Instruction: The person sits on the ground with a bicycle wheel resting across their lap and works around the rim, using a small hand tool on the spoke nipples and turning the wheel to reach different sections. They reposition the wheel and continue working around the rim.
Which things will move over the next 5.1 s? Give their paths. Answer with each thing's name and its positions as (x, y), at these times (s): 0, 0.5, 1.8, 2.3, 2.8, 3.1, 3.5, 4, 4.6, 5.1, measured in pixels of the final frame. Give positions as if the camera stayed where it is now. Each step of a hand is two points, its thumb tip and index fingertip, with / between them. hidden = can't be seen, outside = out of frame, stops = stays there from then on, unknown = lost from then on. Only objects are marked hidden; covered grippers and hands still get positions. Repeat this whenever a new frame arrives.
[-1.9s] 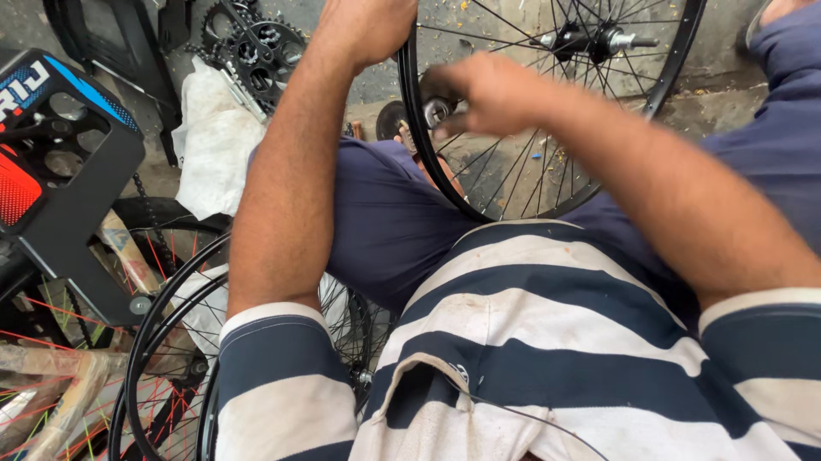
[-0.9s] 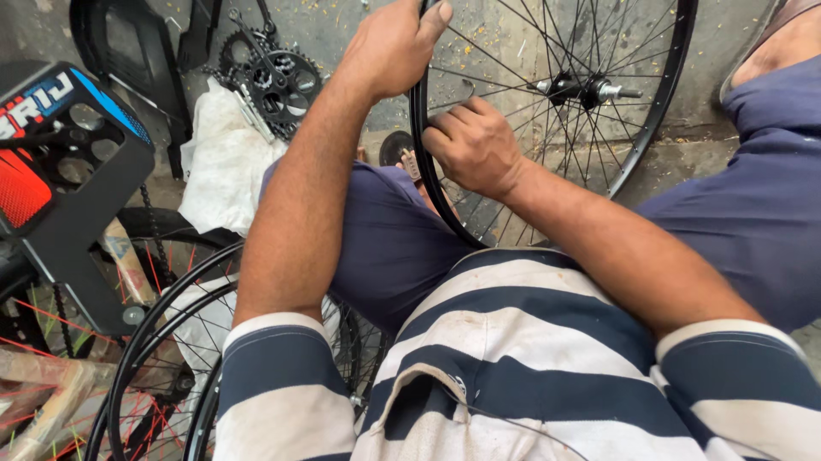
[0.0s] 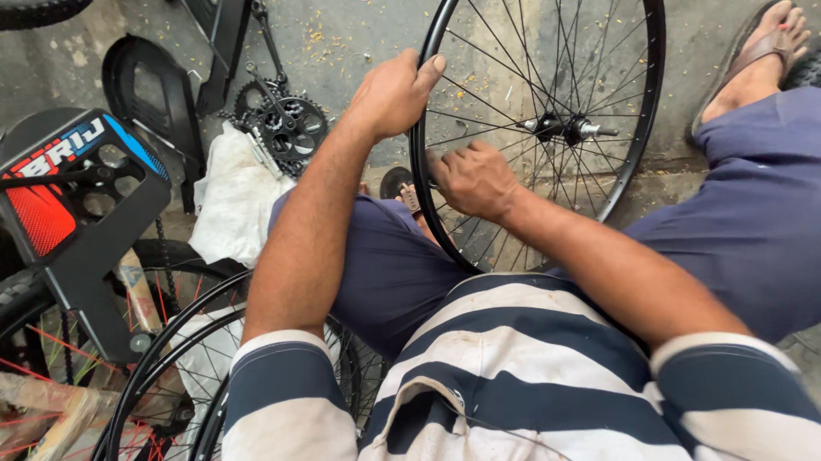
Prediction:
small round metal spoke wrench: (435, 173) (438, 180) (436, 174) (436, 174) (439, 174) (441, 179) (444, 177) (449, 175) (442, 182) (444, 189)
left hand: (440, 58)/(412, 76) (441, 51)/(419, 70) (436, 51)/(413, 75) (438, 49)/(415, 79) (440, 49)/(417, 76) (443, 51)/(421, 71) (448, 50)/(431, 66) (452, 53)/(426, 75) (451, 56)/(430, 69) (451, 48)/(434, 55)
right hand: (438, 175)/(431, 154) (435, 193)/(439, 173) (434, 177)/(437, 157) (440, 182)/(444, 169) (435, 177)/(443, 163) (442, 178)/(441, 161) (439, 180)/(447, 167) (449, 195)/(444, 169) (445, 187)/(443, 164) (443, 200)/(446, 179)

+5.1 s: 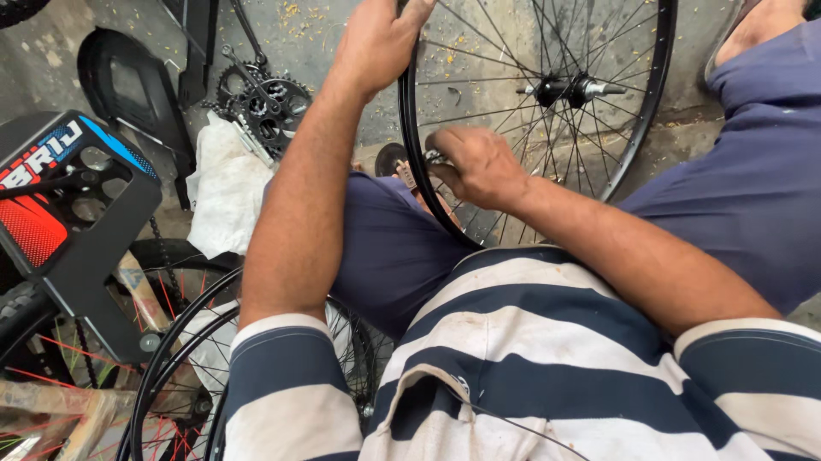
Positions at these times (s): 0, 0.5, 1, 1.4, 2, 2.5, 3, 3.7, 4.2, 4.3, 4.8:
small round metal spoke wrench: (435, 159) (453, 130) (437, 135) (434, 138) (430, 147) (429, 143) (431, 147) (430, 148) (430, 148) (435, 149) (433, 140)
left hand: outside/(413, 11) (421, 26)/(402, 45) (422, 16)/(401, 42) (421, 19)/(398, 44) (426, 20)/(398, 43) (420, 30)/(395, 50) (425, 34)/(397, 53) (425, 35)/(398, 53) (425, 19)/(404, 56) stops
right hand: (435, 171)/(437, 148) (458, 152)/(459, 137) (433, 148)/(439, 126) (437, 155)/(444, 127) (437, 152)/(433, 128) (424, 166)/(422, 140) (438, 166)/(446, 144) (432, 150)/(431, 144) (430, 158)/(435, 137) (434, 162)/(440, 140) (435, 155)/(425, 133)

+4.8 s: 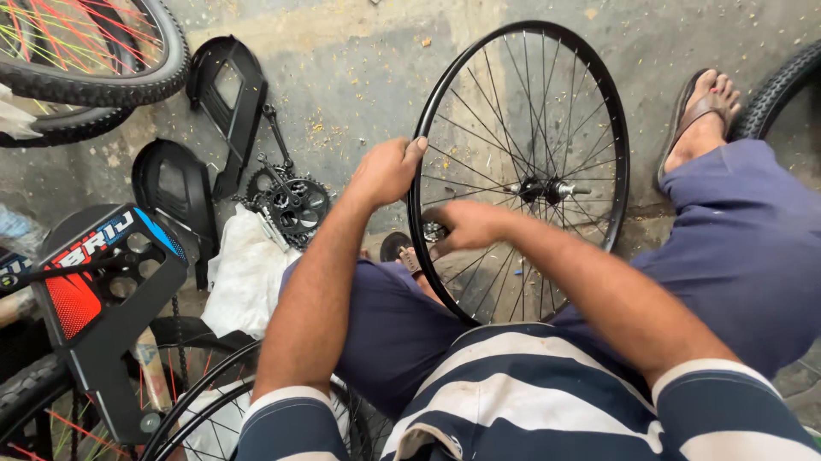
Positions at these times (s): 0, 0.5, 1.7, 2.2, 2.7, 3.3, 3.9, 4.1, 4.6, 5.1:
black spoked bicycle wheel: (535, 190) (536, 194) (536, 192) (537, 190) (541, 190) (539, 191) (499, 176) (500, 174) (513, 181) (528, 184)
small round metal spoke wrench: (434, 232) (437, 250) (434, 227) (433, 224) (437, 223) (437, 227) (473, 198) (480, 204) (467, 218) (442, 221)
left hand: (423, 139)/(406, 164) (430, 137)/(414, 132) (421, 141)/(413, 180) (415, 155)/(416, 174) (416, 184)/(422, 164) (418, 192)/(424, 157) (445, 96)/(441, 158) (454, 89)/(455, 145) (452, 124)/(448, 159) (433, 128)/(426, 161)
right hand: (435, 245)/(427, 226) (438, 259)/(439, 244) (435, 235)/(433, 221) (435, 237)/(435, 226) (442, 224)/(433, 218) (438, 236)/(427, 220) (472, 216)/(479, 197) (465, 212)/(464, 196) (463, 217)/(465, 209) (446, 226)/(435, 207)

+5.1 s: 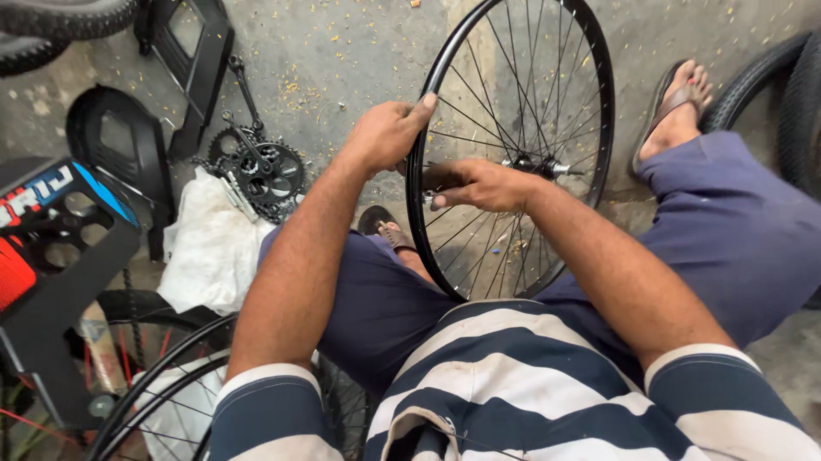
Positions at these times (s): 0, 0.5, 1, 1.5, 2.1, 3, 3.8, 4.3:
black spoked bicycle wheel: (526, 164) (531, 164) (525, 164) (530, 169) (531, 170) (533, 173) (498, 166) (493, 163)
small round metal spoke wrench: (432, 197) (423, 198) (422, 196) (419, 201) (416, 207) (424, 201) (434, 188) (388, 201)
left hand: (435, 97)/(421, 132) (425, 100)/(406, 139) (421, 106)/(404, 143) (423, 108)/(402, 142) (419, 110)/(396, 142) (414, 139)/(396, 143) (363, 131)/(362, 129) (362, 125)/(356, 126)
right hand: (438, 202)/(425, 182) (418, 214)/(417, 197) (421, 214)/(410, 194) (421, 219)/(423, 202) (415, 220)/(422, 202) (420, 210)/(417, 195) (437, 201)/(437, 185) (389, 205)/(382, 195)

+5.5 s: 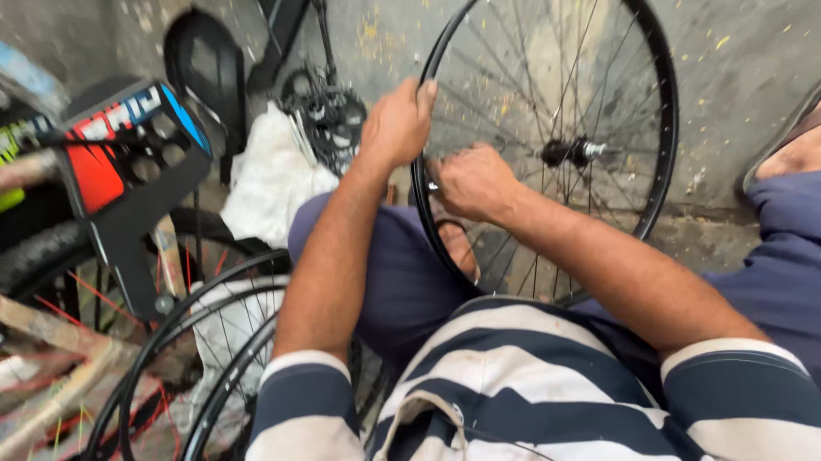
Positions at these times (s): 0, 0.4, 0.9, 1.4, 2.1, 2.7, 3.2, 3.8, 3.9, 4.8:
small round metal spoke wrench: (434, 187) (438, 180) (442, 184) (443, 185) (444, 179) (441, 181) (450, 171) (464, 163) (471, 155) (444, 190)
right hand: (440, 187)/(443, 176) (440, 202)/(432, 178) (447, 195)/(438, 171) (443, 202)/(445, 184) (441, 189)/(447, 172) (443, 202)/(433, 182) (454, 184)/(450, 159) (462, 159)/(464, 145) (470, 169)/(470, 146) (434, 207)/(435, 202)

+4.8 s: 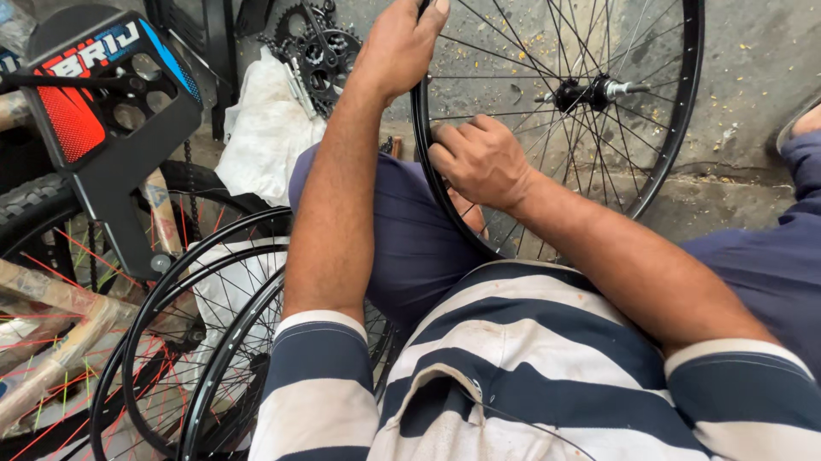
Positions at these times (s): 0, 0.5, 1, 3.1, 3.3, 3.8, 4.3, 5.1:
small round metal spoke wrench: (456, 138) (441, 157) (440, 162) (448, 168) (473, 140) (484, 130) (442, 135) hidden
right hand: (444, 156)/(445, 150) (442, 167)/(442, 145) (448, 171)/(450, 155) (450, 182)/(443, 151) (470, 160)/(469, 118) (482, 147)/(483, 121) (444, 137)/(437, 126) (436, 143)/(443, 133)

